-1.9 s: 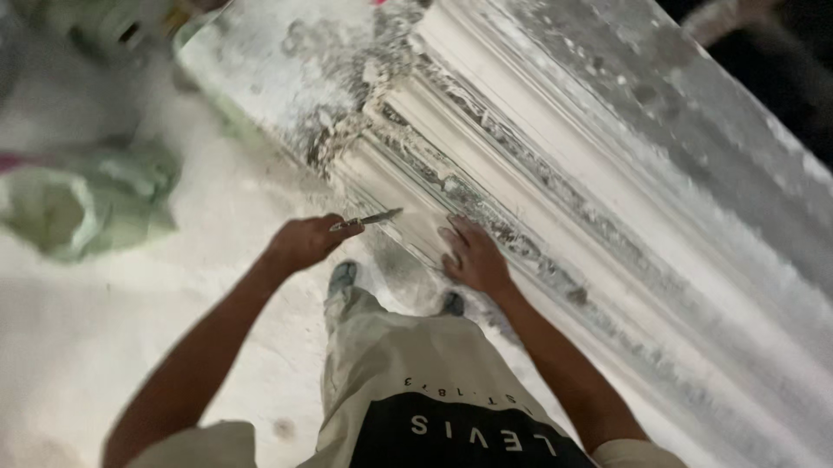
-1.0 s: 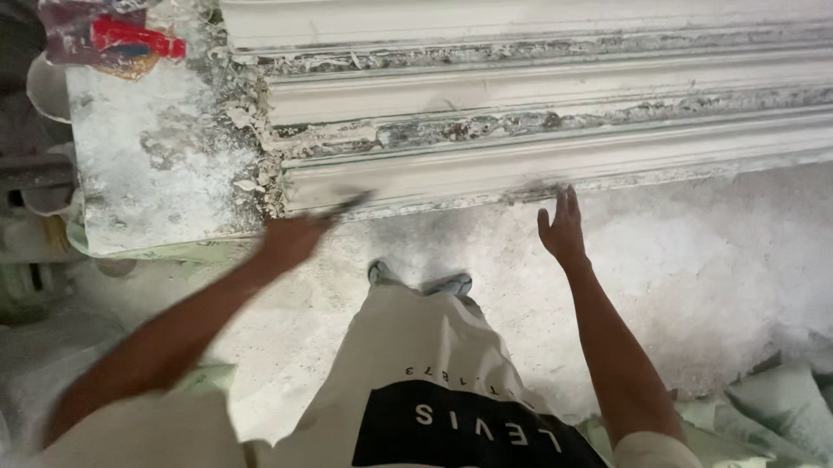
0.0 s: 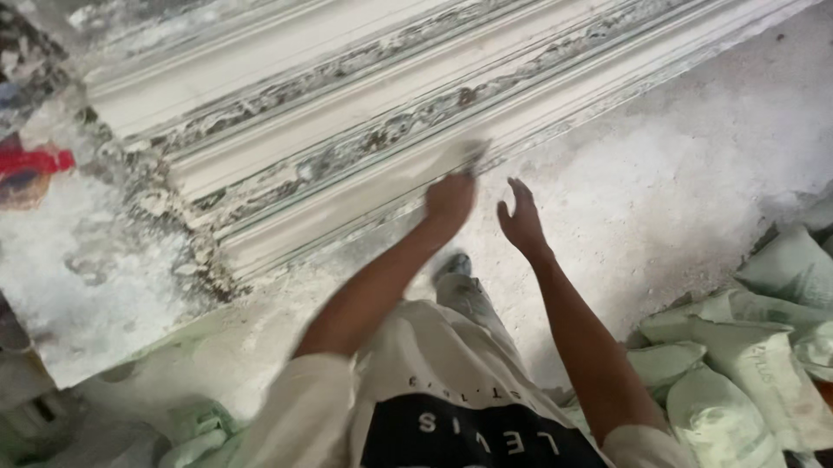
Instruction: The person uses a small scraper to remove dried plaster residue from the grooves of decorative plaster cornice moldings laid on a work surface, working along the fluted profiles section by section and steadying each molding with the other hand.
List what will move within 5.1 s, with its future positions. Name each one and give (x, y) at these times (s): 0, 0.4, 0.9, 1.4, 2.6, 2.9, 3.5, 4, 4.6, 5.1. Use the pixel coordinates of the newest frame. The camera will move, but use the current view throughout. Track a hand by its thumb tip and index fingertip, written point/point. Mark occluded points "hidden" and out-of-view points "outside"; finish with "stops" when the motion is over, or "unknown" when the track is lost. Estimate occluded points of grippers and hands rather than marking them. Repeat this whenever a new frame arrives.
small metal scraper knife: (472, 159) (462, 166) (613, 89) (716, 38) (773, 13) (799, 3) outside outside outside outside
left hand: (468, 182)/(462, 189) (453, 192)/(455, 183) (618, 103)/(602, 115) (710, 59)/(702, 66) (775, 28)/(765, 30) (803, 26)/(799, 21) (815, 22)/(811, 18) (829, 8)/(824, 5) outside outside
right hand: (495, 196)/(508, 167) (563, 171)/(570, 164) (641, 137)/(643, 130) (690, 115)/(689, 109) (820, 31)/(817, 22) (832, 26)/(830, 17) outside outside outside outside

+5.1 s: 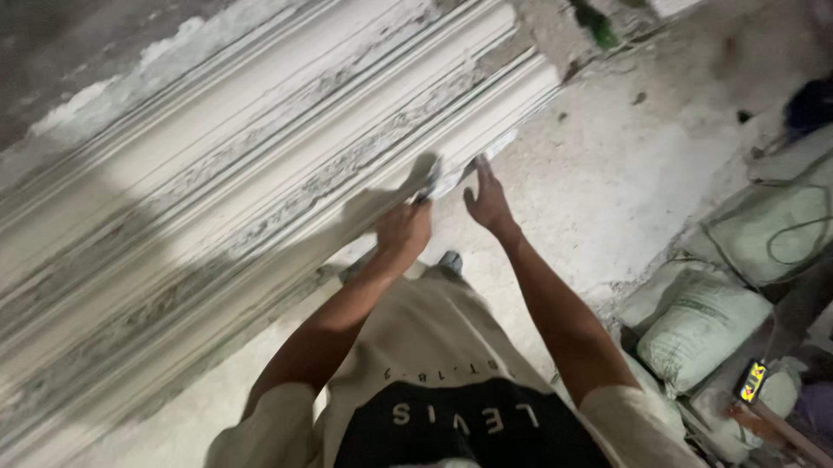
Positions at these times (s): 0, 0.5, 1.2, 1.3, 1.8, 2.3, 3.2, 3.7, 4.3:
small metal scraper knife: (427, 185) (423, 186) (474, 143) (481, 136) (476, 138) (483, 134) (443, 219) (367, 275) outside
left hand: (417, 212)/(414, 216) (423, 208)/(425, 206) (472, 166)/(472, 168) (469, 172)/(467, 175) (469, 167)/(468, 166) (487, 156)/(491, 150) (459, 225)/(456, 227) (377, 298)/(377, 289) outside
right hand: (462, 182)/(477, 142) (470, 181)/(476, 145) (519, 185)/(518, 167) (519, 186)/(516, 169) (525, 189)/(519, 177) (530, 191)/(526, 179) (534, 211)/(531, 202) (419, 273)/(415, 265) outside/(209, 460)

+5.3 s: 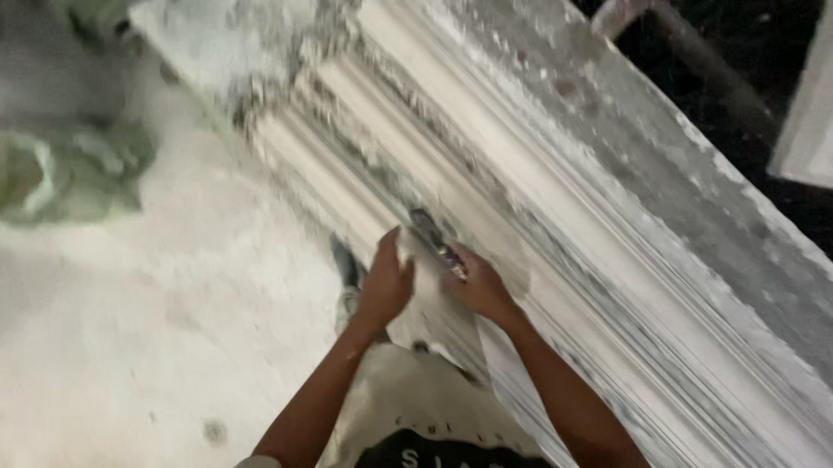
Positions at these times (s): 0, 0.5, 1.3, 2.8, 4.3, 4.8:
small metal scraper knife: (440, 246) (454, 185) (424, 163) (375, 122) (380, 118) (399, 122)
left hand: (411, 257)/(397, 227) (436, 188)/(440, 184) (410, 167)/(410, 163) (356, 114)/(361, 106) (348, 122)/(357, 117) (375, 117)/(402, 119)
right hand: (448, 272)/(451, 238) (454, 194)/(455, 189) (421, 168)/(423, 162) (373, 127)/(378, 121) (460, 279)/(482, 270) (463, 278)/(488, 272)

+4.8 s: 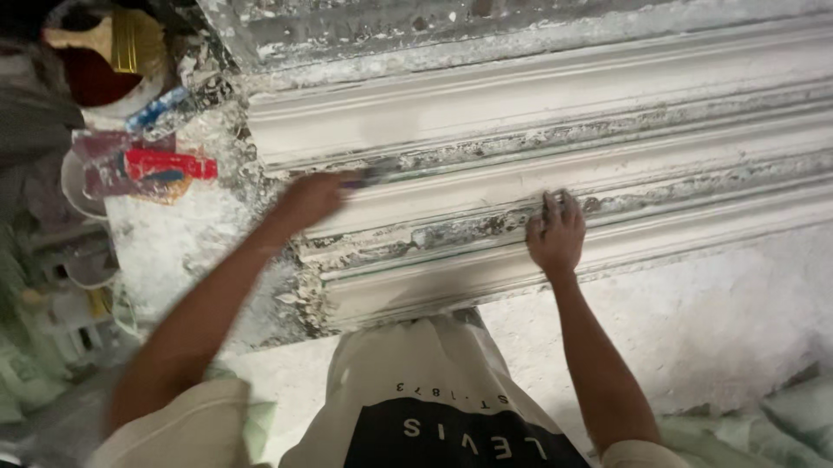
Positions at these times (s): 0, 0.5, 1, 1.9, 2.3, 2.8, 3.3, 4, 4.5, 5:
small metal scraper knife: (364, 179) (372, 193) (426, 186) (489, 160) (494, 165) (486, 160) (483, 162) (540, 149) (511, 146) (509, 157)
left hand: (346, 199)/(362, 173) (336, 209)/(351, 190) (397, 197)/(405, 190) (480, 169)/(483, 168) (478, 172)/(472, 177) (469, 173)/(475, 169) (469, 174)/(477, 163) (526, 159)/(542, 152) (493, 137)/(485, 139) (497, 176)/(513, 158)
right hand: (537, 217)/(548, 193) (535, 223)/(550, 197) (534, 225)/(548, 197) (534, 222)/(548, 198) (529, 228)/(542, 204) (525, 228)/(538, 206) (616, 227)/(630, 207) (628, 195)/(646, 169) stops

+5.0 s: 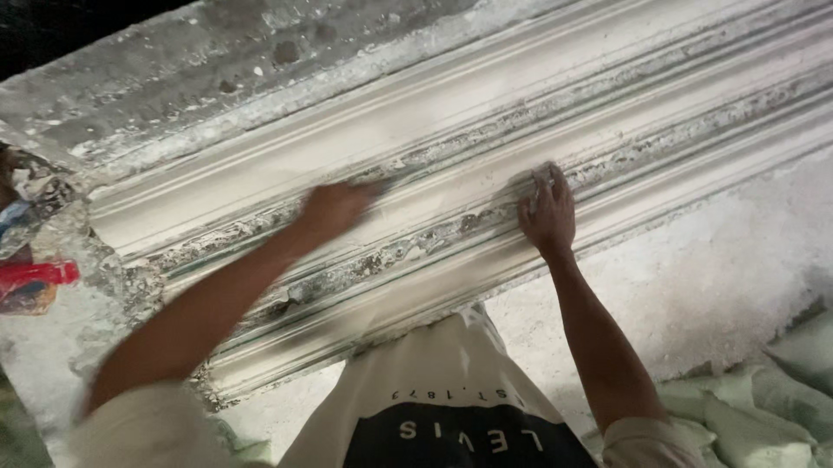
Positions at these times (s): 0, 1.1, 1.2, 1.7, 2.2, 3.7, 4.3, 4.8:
small metal scraper knife: (381, 186) (383, 182) (426, 163) (407, 176) (392, 193) (454, 152) (633, 78) (620, 108)
left hand: (372, 208)/(386, 186) (370, 196)/(377, 189) (402, 176)/(409, 173) (396, 191)/(400, 182) (359, 216)/(374, 192) (447, 171)/(448, 153) (627, 99)/(642, 70) (607, 129)/(627, 103)
right hand: (525, 198)/(536, 170) (525, 198)/(540, 170) (524, 200)/(540, 170) (525, 200)/(540, 170) (525, 197)/(542, 168) (624, 154)/(640, 128) (662, 147)/(678, 119) (675, 144)/(691, 116)

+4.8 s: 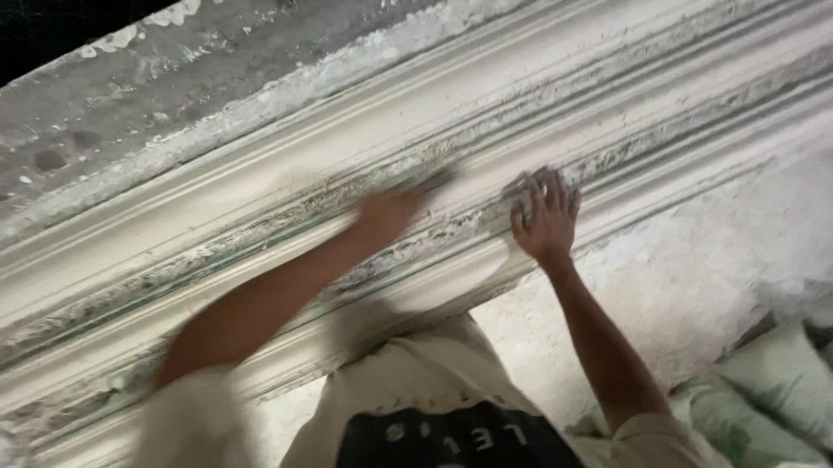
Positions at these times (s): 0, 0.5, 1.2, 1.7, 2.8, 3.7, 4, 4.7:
small metal scraper knife: (433, 182) (376, 184) (404, 184) (619, 81) (546, 119) (535, 117) (733, 14) (680, 61)
left hand: (423, 203)/(439, 177) (372, 196)/(382, 177) (368, 210)/(391, 187) (610, 96)/(599, 95) (510, 144)/(532, 124) (517, 139)/(522, 115) (723, 27)/(718, 32) (659, 80)/(681, 59)
right hand: (518, 205)/(531, 176) (521, 202)/(531, 170) (521, 207)/(531, 175) (504, 218)/(513, 183) (658, 141)/(677, 108) (641, 153)/(663, 120) (636, 164)/(652, 125) (795, 68)/(818, 32)

